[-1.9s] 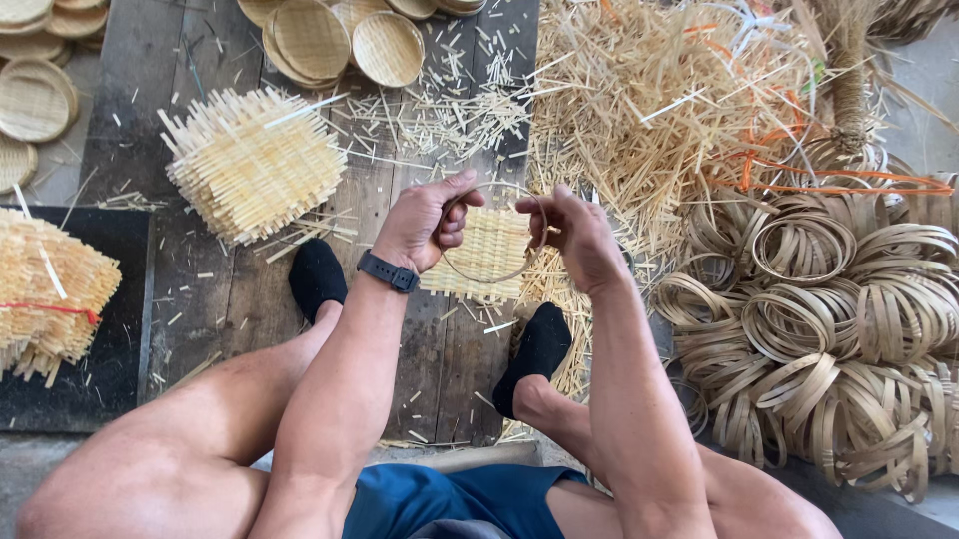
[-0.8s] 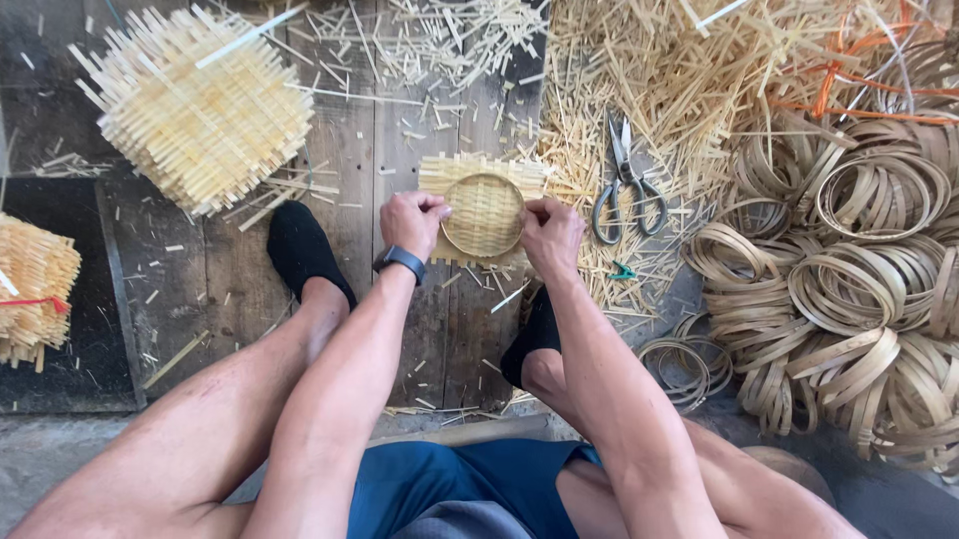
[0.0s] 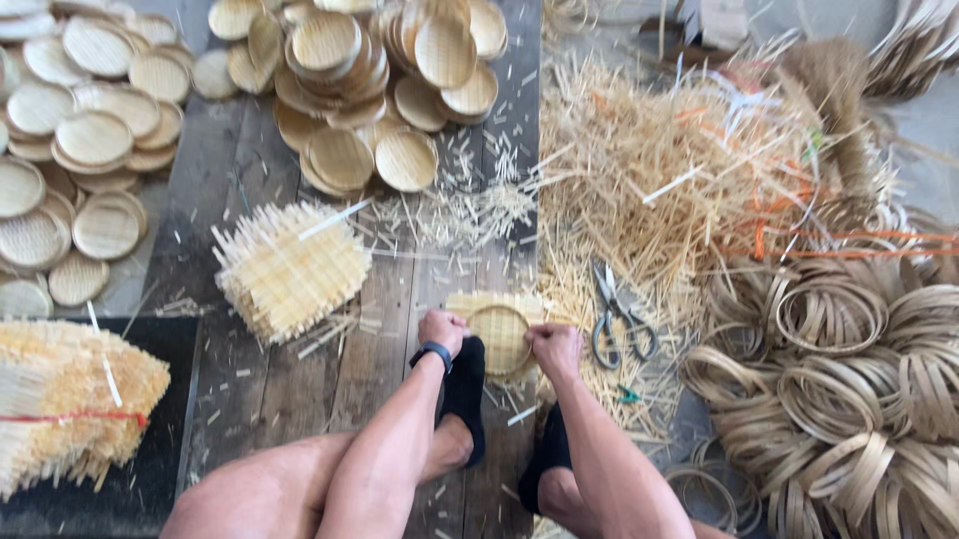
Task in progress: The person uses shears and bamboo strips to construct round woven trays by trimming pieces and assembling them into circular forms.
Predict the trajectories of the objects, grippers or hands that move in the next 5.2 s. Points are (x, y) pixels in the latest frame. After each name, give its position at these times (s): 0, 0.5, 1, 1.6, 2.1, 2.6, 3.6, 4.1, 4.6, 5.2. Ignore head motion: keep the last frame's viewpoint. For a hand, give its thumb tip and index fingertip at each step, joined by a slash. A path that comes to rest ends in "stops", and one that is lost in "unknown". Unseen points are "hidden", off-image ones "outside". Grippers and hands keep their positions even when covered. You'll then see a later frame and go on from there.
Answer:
woven bamboo mat: (499, 334) (501, 317) (516, 325) (501, 335) (492, 338) (486, 305) (500, 285) (505, 300) stops
metal shears: (616, 316) (616, 316) (616, 316) (616, 316) (616, 316) (616, 316) (598, 355) (580, 334) (564, 325) (562, 326)
left hand: (466, 331)/(462, 325) (475, 311)/(467, 309) (528, 310)/(526, 294) (514, 294)/(501, 303) (503, 300)/(499, 304) (495, 351)/(505, 335) (516, 313)/(495, 277) (501, 327)/(523, 311) (518, 327)/(510, 293) (502, 328)/(513, 302)
right hand: (528, 332)/(534, 327) (533, 325)/(538, 318) (505, 359)/(500, 383) (529, 333)/(530, 339) (516, 319)/(522, 322) (654, 323)/(664, 315) (613, 363)/(621, 362) (581, 347)/(603, 338) (576, 336)/(597, 326) (586, 334)/(593, 329)

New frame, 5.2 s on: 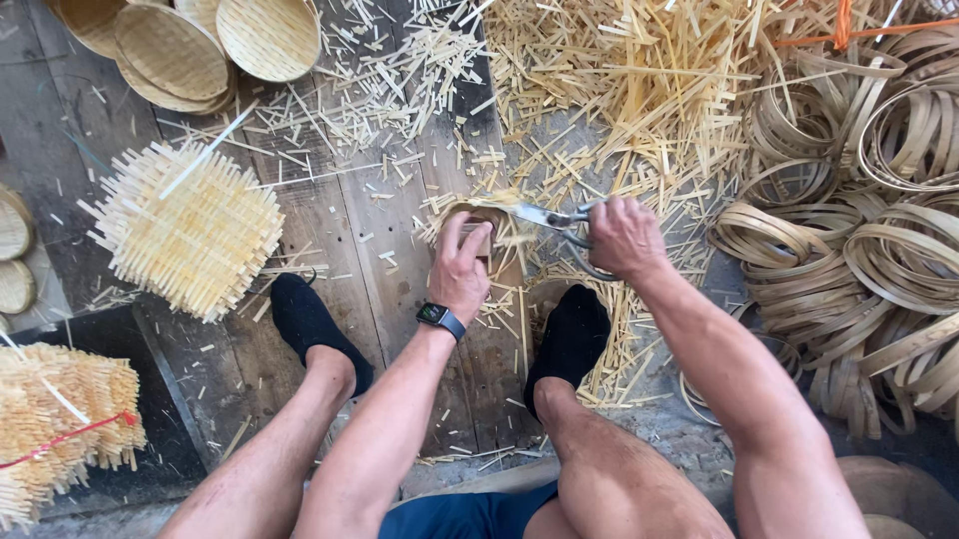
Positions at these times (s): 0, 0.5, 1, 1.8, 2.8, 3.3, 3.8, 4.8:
woven bamboo mat: (474, 225) (475, 227) (473, 228) (475, 235) (469, 232) (475, 240) (474, 246) (482, 265)
round wooden mold with block handle: (475, 240) (483, 239) (479, 240) (482, 246) (477, 243) (479, 252) (476, 250) (482, 265)
metal shears: (566, 223) (556, 222) (560, 223) (566, 226) (554, 224) (557, 228) (565, 221) (602, 184)
left hand: (482, 256)/(487, 224) (493, 256)/(477, 221) (472, 260)/(485, 226) (488, 267)/(481, 227) (485, 266)/(470, 223) (470, 271)/(494, 236) (460, 272)/(494, 248) (460, 240)/(453, 232)
right hand: (599, 229)/(609, 218) (586, 232)/(603, 212) (585, 228)/(614, 209) (596, 239)/(614, 221) (579, 238)/(599, 216) (594, 241)/(606, 224) (588, 238)/(605, 227) (507, 247)/(513, 241)

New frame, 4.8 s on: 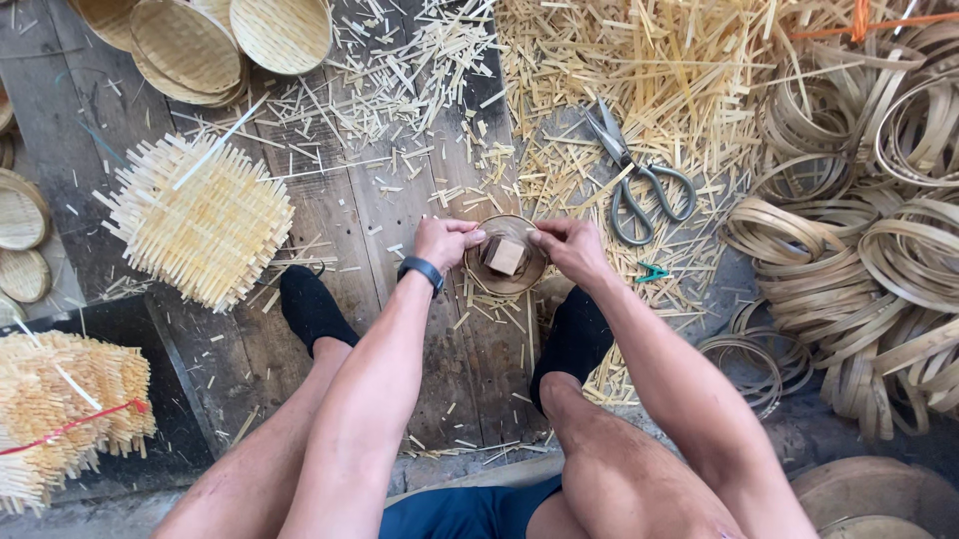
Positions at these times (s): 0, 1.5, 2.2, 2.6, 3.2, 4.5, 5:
woven bamboo mat: (505, 256) (497, 264) (502, 260) (341, 150) hidden hidden hidden
round wooden mold with block handle: (505, 256) (512, 276) (515, 286) (528, 275) (489, 280) hidden hidden
left hand: (483, 231)/(476, 222) (502, 278)/(482, 231) (486, 261)/(492, 247) (257, 117)/(300, 120) (474, 255)/(470, 244) (463, 292)/(441, 251) (444, 270)/(434, 255)
right hand: (531, 238)/(537, 233) (526, 268)/(531, 237) (515, 290)/(515, 301) (557, 275)/(533, 290) (520, 257)/(499, 268) (529, 246)/(529, 248) (513, 252)/(517, 236)

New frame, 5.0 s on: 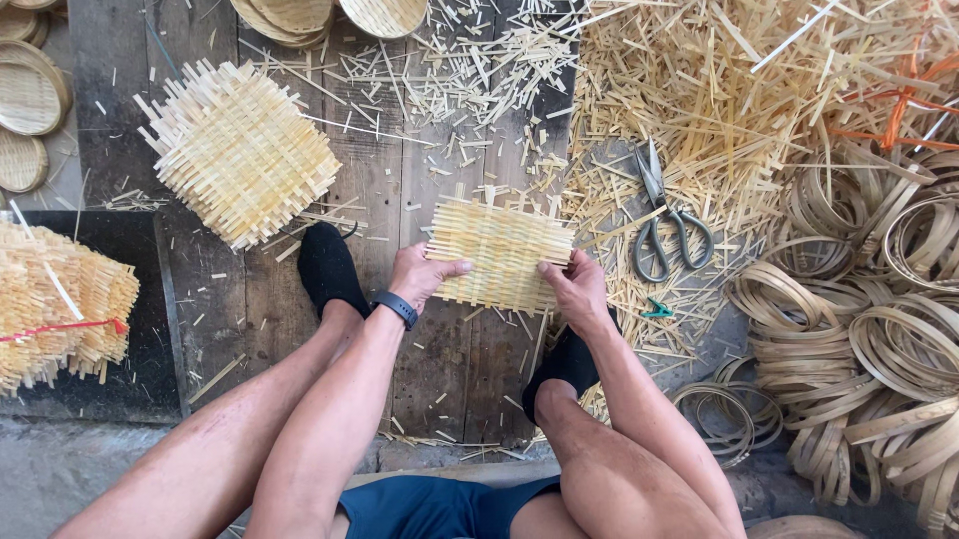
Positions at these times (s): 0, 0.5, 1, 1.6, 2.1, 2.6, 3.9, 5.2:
woven bamboo mat: (499, 256) (497, 249) (496, 245) (522, 242) stops
thin bamboo hoop: hidden hidden hidden hidden hidden (773, 332) (577, 420) (543, 271)
small bunch of bamboo hoops: hidden hidden hidden hidden (759, 331) (764, 334) (742, 308) (742, 308)
left hand: (466, 266)/(458, 250) (466, 264)/(457, 250) (466, 260)/(455, 243) (450, 245)/(407, 224) (429, 226)/(406, 209) (422, 212)/(391, 190) (533, 228)/(554, 321) (511, 206)/(498, 234)
right hand: (540, 264)/(544, 250) (541, 256)/(547, 245) (537, 262)/(553, 239) (755, 288)/(775, 283) (712, 365)/(716, 349) (721, 338)/(737, 343) (586, 335)/(562, 313) (600, 218)/(595, 251)

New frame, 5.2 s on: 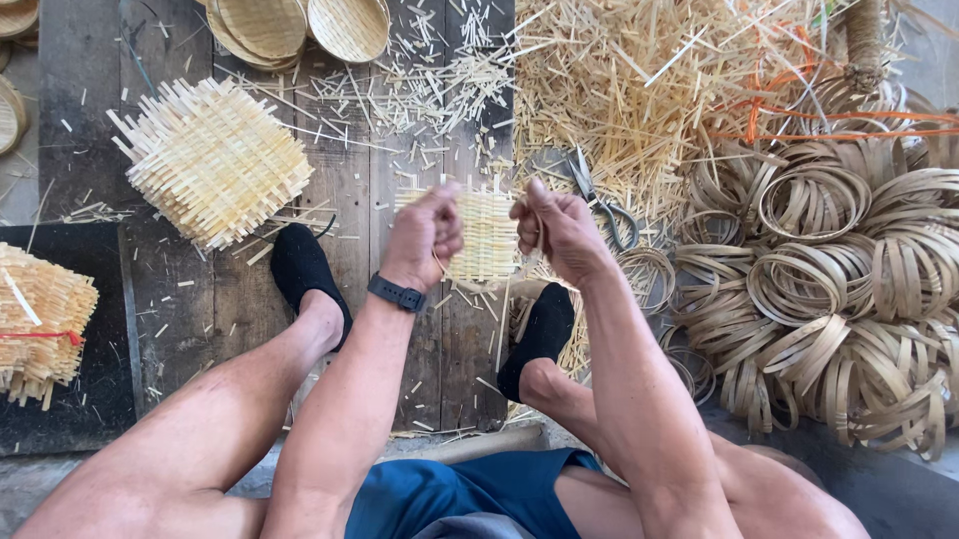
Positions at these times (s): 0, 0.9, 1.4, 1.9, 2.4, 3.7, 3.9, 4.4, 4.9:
round wooden mold with block handle: hidden hidden hidden hidden hidden (463, 206) (443, 233) (455, 221) (467, 216)
metal shears: (592, 199) (592, 199) (592, 199) (592, 199) (592, 199) (592, 199) (592, 199) (566, 226) (532, 235)
woven bamboo mat: (474, 235) (474, 235) (452, 231) (452, 231) (456, 221) (485, 192) (447, 220) (459, 193) (475, 186)
thin bamboo hoop: (485, 240) (454, 238) (453, 242) (455, 242) (456, 236) hidden hidden hidden hidden
left hand: (454, 187)/(445, 213) (417, 236)/(411, 227) (421, 240)/(411, 235) (418, 236)/(412, 229) (437, 207)/(433, 204) (460, 219)/(461, 208) (436, 275)/(444, 273) (461, 234)/(463, 196) (464, 235)/(471, 195)
right hand: (523, 189)/(523, 218) (489, 234)/(492, 227) (491, 235)/(491, 229) (488, 235)/(492, 229) (463, 250)/(466, 277) (659, 202)/(676, 199) (602, 237)/(604, 232) (560, 262)/(558, 254) (535, 258)/(557, 239)

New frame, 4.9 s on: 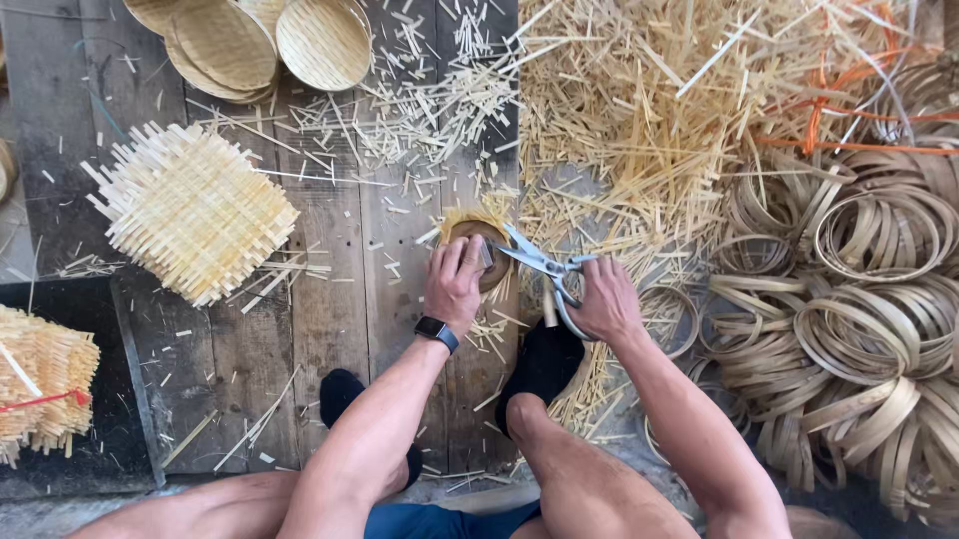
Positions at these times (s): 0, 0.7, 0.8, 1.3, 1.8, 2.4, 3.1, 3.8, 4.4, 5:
metal shears: (553, 271) (555, 252) (564, 253) (558, 250) (546, 246) (557, 251) (562, 251) (556, 251) (549, 250) (581, 241)
woven bamboo mat: (472, 237) (477, 229) (483, 231) (477, 239) (472, 239) (474, 247) (473, 246) (475, 246) (475, 252) (473, 258)
left hand: (476, 270)/(478, 233) (485, 267)/(479, 228) (496, 267)/(465, 228) (486, 271)/(479, 234) (499, 273)/(494, 238) (487, 280)/(483, 244) (476, 282)/(485, 243) (485, 281)/(496, 251) (467, 282)/(487, 246) (485, 288)/(490, 251)
right hand: (559, 294)/(587, 270) (584, 264)/(598, 256) (579, 270)/(603, 259) (565, 265)/(592, 245) (557, 265)/(586, 247) (576, 264)/(591, 252) (576, 284)/(595, 253) (563, 286)/(590, 250) (572, 266)/(589, 253) (583, 263)/(607, 264)

